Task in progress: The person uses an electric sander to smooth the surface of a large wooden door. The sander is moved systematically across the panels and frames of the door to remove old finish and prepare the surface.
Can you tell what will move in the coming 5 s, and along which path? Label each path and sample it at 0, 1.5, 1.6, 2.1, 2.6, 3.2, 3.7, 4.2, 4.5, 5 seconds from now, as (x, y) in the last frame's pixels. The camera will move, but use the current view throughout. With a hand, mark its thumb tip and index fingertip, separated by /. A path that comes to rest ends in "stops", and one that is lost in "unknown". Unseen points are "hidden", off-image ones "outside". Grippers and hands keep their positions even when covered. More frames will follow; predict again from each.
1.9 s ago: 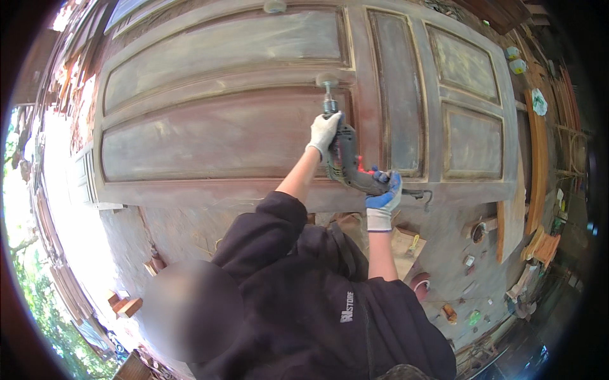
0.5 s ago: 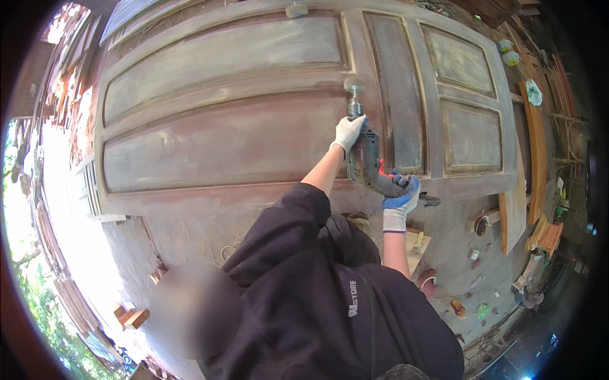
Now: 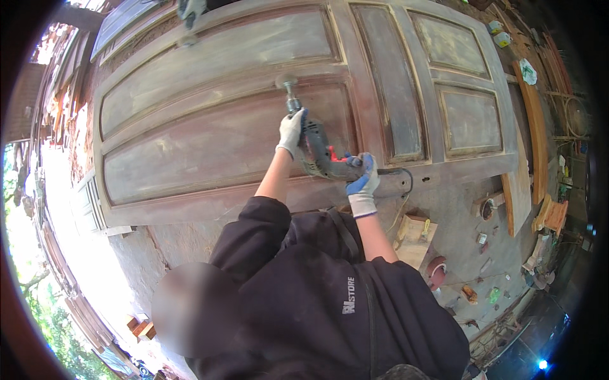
gray electric drill with sanding wheel: (315, 147) (297, 156) (314, 158) (357, 154) (363, 153) (379, 153) (286, 151) (236, 160) (282, 152) (302, 154)
left hand: (304, 109)/(303, 115) (288, 120)/(288, 126) (308, 121)/(306, 128) (354, 116)/(348, 123) (349, 115)/(350, 122) (368, 113)/(366, 120) (275, 113)/(275, 121) (226, 127)/(229, 133) (274, 113)/(276, 120) (299, 114)/(296, 121)
right hand: (368, 154)/(363, 158) (348, 171)/(341, 175) (367, 176)/(360, 179) (410, 172)/(403, 175) (419, 156)/(414, 162) (432, 161)/(428, 164) (341, 154)/(336, 159) (280, 159)/(276, 164) (335, 160)/(329, 165) (356, 169)/(349, 173)

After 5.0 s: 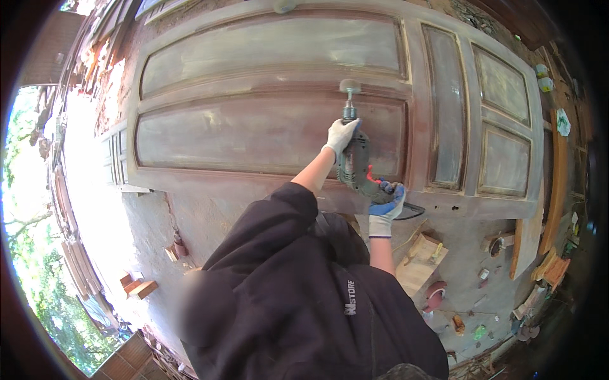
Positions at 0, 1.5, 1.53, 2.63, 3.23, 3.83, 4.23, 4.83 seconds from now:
gray electric drill with sanding wheel: (354, 160) (244, 155) (247, 156) (149, 148) (145, 147) (146, 148) (144, 148) (172, 142)
left hand: (359, 120)/(353, 125) (241, 117)/(245, 122) (246, 118)/(249, 123) (150, 125)/(156, 128) (146, 125)/(152, 128) (148, 125)/(154, 128) (146, 125)/(151, 128) (176, 114)/(184, 117)
right hand: (401, 186)/(395, 188) (277, 168)/(273, 169) (281, 172)/(277, 173) (159, 149)/(158, 151) (154, 148)/(154, 150) (153, 151)/(152, 153) (153, 152)/(152, 154) (175, 162)/(176, 162)

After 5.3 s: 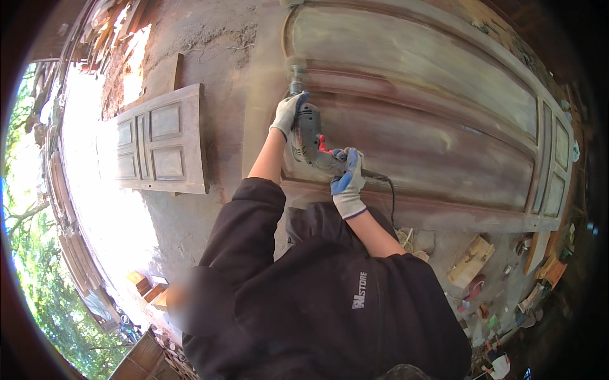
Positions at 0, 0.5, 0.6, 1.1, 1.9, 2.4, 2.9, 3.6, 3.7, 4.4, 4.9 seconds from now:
gray electric drill with sanding wheel: (306, 135) (311, 139) (306, 137) (303, 136) (331, 144) (311, 138) (309, 141) (412, 157) (390, 153) (459, 168) (459, 164)
left hand: (308, 93)/(308, 99) (310, 98)/(310, 103) (305, 97)/(305, 102) (302, 98)/(303, 103) (334, 103)/(335, 106) (310, 97)/(311, 103) (310, 100)/(312, 105) (420, 119)/(413, 124) (397, 113)/(392, 119) (461, 132)/(452, 135) (454, 127)/(449, 131)
right hand: (356, 152)/(351, 153) (358, 157)/(354, 159) (351, 156)/(347, 158) (346, 156)/(342, 158) (372, 170)/(368, 170) (351, 157)/(347, 159) (355, 161)/(352, 162) (446, 193)/(440, 192) (429, 187)/(424, 186) (488, 199)/(484, 198) (488, 189)/(486, 189)

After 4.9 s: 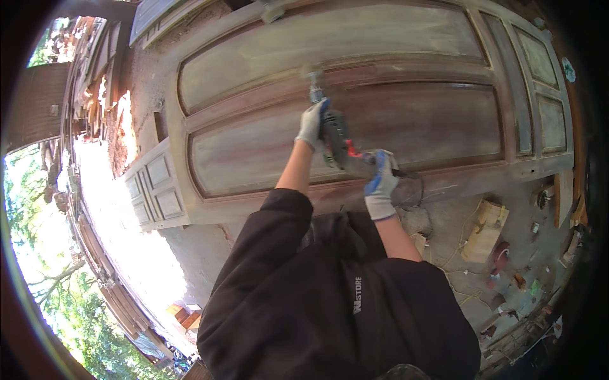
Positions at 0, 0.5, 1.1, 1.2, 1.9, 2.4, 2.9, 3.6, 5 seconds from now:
gray electric drill with sanding wheel: (332, 138) (320, 140) (274, 144) (263, 143) (388, 134) (423, 129) (402, 134) (327, 130) (464, 124)
left hand: (323, 101)/(327, 106) (311, 101)/(314, 106) (267, 109)/(272, 114) (256, 111)/(263, 116) (376, 93)/(376, 100) (410, 89)/(406, 94) (385, 94)/(383, 100) (312, 96)/(319, 102) (443, 87)/(444, 94)
right hand: (379, 152)/(376, 153) (364, 149)/(362, 152) (305, 149)/(304, 152) (294, 145)/(293, 148) (438, 151)/(434, 152) (466, 145)/(462, 147) (452, 144)/(449, 147) (376, 131)/(373, 135) (505, 139)/(503, 142)

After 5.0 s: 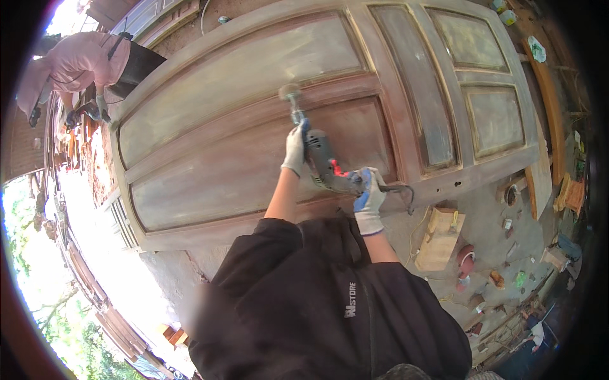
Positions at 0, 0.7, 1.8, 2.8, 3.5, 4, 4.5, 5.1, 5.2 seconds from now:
gray electric drill with sanding wheel: (318, 158) (278, 163) (383, 149) (324, 262) (339, 257) (389, 246) (348, 254) (329, 259) (307, 262)
left hand: (305, 119)/(311, 124) (262, 131)/(271, 135) (370, 106)/(367, 111) (309, 229)/(312, 225) (333, 221)/(336, 221) (393, 210)/(388, 209) (338, 216)/(337, 216) (325, 222)/(325, 222) (302, 226)/(303, 226)
right hand: (369, 168)/(366, 173) (323, 164)/(321, 168) (428, 164)/(422, 168) (377, 272)/(372, 273) (387, 274)/(381, 279) (427, 271)/(419, 275) (396, 269)/(389, 273) (374, 280)/(367, 287) (349, 284)/(343, 290)

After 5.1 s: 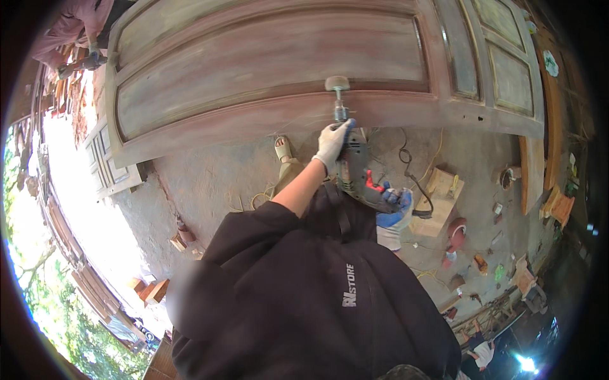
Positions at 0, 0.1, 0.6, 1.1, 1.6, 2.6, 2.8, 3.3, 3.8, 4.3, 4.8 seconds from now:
gray electric drill with sanding wheel: (352, 164) (325, 166) (239, 167) (286, 171) (191, 175) (153, 185) (135, 177) (140, 180) (151, 176) (147, 178) (132, 182)
left hand: (351, 122)/(346, 128) (322, 124)/(320, 129) (234, 127)/(240, 132) (282, 125)/(284, 131) (190, 139)/(198, 141) (150, 153)/(161, 156) (135, 151)/(143, 155) (137, 152)/(146, 154) (151, 147)/(161, 149) (156, 141)/(167, 144) (138, 144)/(147, 148)
right hand: (409, 192)/(401, 200) (381, 192)/(373, 201) (278, 177)/(272, 183) (333, 192)/(324, 197) (210, 193)/(208, 197) (156, 202)/(156, 204) (144, 188)/(142, 190) (143, 185)/(143, 188) (158, 190)/(157, 194) (150, 214)/(148, 217) (138, 220)/(137, 220)

